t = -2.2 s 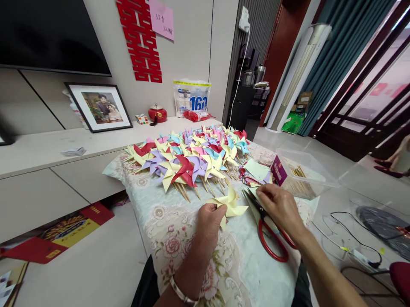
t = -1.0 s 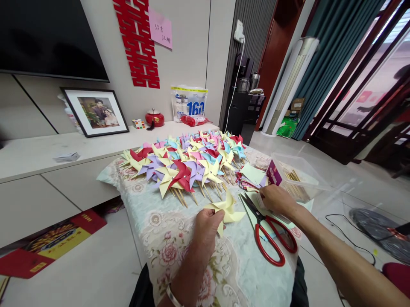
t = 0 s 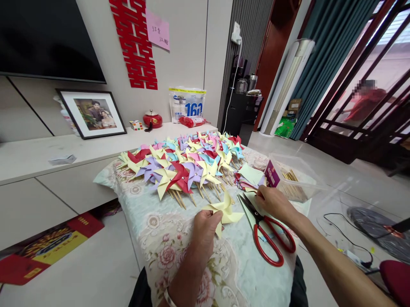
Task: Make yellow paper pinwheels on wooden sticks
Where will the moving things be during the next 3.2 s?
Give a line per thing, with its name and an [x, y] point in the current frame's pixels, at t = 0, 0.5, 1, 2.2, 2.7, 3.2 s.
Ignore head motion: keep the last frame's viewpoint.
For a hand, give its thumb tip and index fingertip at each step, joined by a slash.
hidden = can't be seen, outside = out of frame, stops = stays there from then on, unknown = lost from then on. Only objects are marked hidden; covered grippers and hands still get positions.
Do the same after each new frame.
left hand: [225, 212]/[224, 215] [221, 208]/[221, 214] [223, 208]/[223, 213] [226, 210]/[228, 208] stops
right hand: [260, 195]/[259, 200] [235, 205]/[235, 209] [227, 210]/[225, 216] stops

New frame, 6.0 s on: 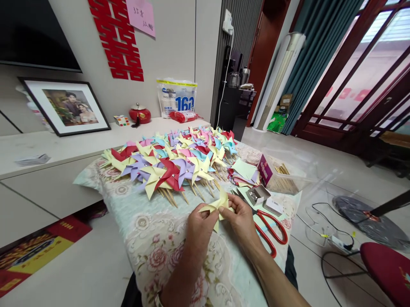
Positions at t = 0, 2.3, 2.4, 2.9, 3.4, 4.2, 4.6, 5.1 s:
yellow paper pinwheel: [219, 206] [223, 211] [223, 211] [225, 212] [231, 231] [254, 254] [238, 277] [244, 286]
thin wooden stick: hidden hidden hidden [263, 219] [239, 256] [227, 252] [233, 257] [227, 247]
left hand: [220, 210]/[216, 209] [226, 212]/[224, 208] [226, 212]/[223, 207] [225, 214]/[219, 209] [230, 233]/[222, 229] [215, 235]/[224, 235] [210, 243]/[229, 252] [227, 241]/[224, 242]
right hand: [219, 209]/[220, 195] [262, 166]/[263, 165] [265, 165]/[267, 164] [250, 205]/[255, 209] [256, 226]/[246, 220] [251, 257]/[248, 248] [236, 283]/[244, 285] [245, 291]/[241, 287]

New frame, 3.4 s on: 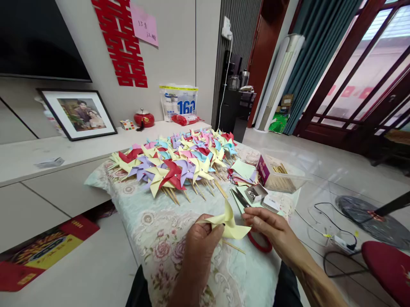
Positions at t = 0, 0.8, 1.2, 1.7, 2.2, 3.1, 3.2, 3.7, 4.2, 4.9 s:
yellow paper pinwheel: [227, 224] [247, 244] [233, 264] [238, 270] [231, 280] [233, 273] [241, 268] [250, 261] [247, 263] [252, 230]
thin wooden stick: [234, 247] [224, 243] [228, 246] [223, 238] [221, 243] [229, 236] [223, 230] [225, 231] [222, 232] hidden
left hand: [226, 226]/[220, 223] [213, 227]/[221, 228] [207, 232]/[224, 241] [223, 232]/[220, 233] [223, 232]/[215, 229] [217, 239]/[227, 243] [216, 236]/[223, 239] [226, 234]/[228, 232] [226, 231]/[224, 241] [229, 232]/[231, 212]
right hand: [250, 220]/[242, 215] [244, 246]/[243, 240] [230, 268]/[238, 272] [238, 273]/[235, 273] [232, 286]/[230, 284] [239, 260]/[242, 268] [245, 256]/[247, 264] [252, 255]/[251, 259] [248, 257]/[247, 260] [250, 229]/[251, 232]

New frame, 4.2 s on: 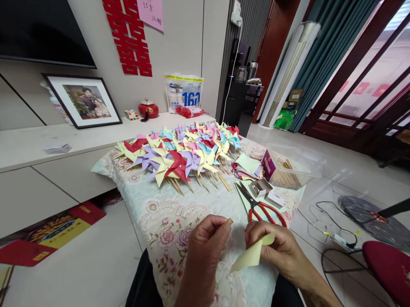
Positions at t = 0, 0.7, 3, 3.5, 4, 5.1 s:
yellow paper pinwheel: [253, 253] [258, 222] hidden hidden [225, 217] [250, 245]
thin wooden stick: hidden hidden hidden hidden [260, 187] [227, 223]
left hand: [232, 222]/[229, 231] [234, 224]/[236, 204] unknown
right hand: [254, 248]/[253, 251] [256, 222]/[257, 225] [263, 165]/[264, 164] [266, 160]/[268, 159] [263, 195]/[265, 195] [251, 247]/[252, 250]

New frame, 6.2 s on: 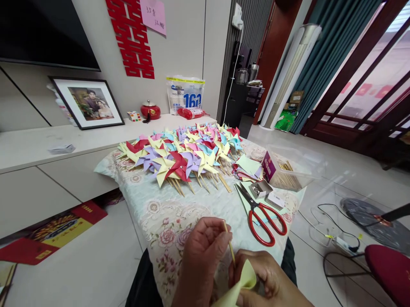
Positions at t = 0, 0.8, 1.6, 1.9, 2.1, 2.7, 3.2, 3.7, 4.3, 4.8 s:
yellow paper pinwheel: [238, 287] [248, 269] [246, 266] [244, 265] [245, 266] [244, 266] [243, 266] [244, 267] [248, 266] [255, 272]
thin wooden stick: [229, 242] [239, 240] [240, 242] [240, 243] [240, 243] [239, 243] [239, 243] [240, 243] [244, 245] [246, 246]
left hand: [229, 231]/[223, 230] [243, 243]/[238, 244] [241, 244]/[238, 250] [241, 245]/[238, 250] [240, 246]/[239, 252] [239, 248]/[239, 250] [235, 249]/[240, 250] [232, 252]/[240, 252] [234, 253]/[244, 257] unknown
right hand: [231, 299]/[250, 297] [254, 257]/[249, 262] [252, 247]/[246, 253] [252, 246]/[246, 253] [252, 247]/[247, 254] [252, 248]/[244, 255] [252, 247]/[245, 252] [252, 248]/[247, 254] [252, 248]/[248, 244] [258, 251]/[250, 253]

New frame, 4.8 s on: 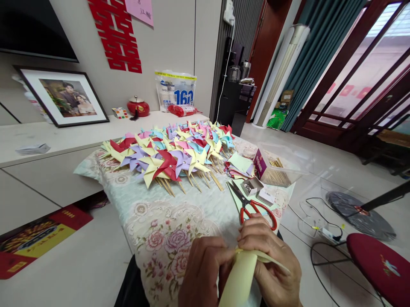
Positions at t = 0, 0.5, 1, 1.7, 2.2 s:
yellow paper pinwheel: [243, 272] [240, 265] [226, 236] [215, 228] [216, 230]
right hand: [247, 250]/[239, 253] [244, 245]/[240, 248] [224, 238]/[228, 243] [230, 237]/[225, 220] [237, 236]/[230, 215]

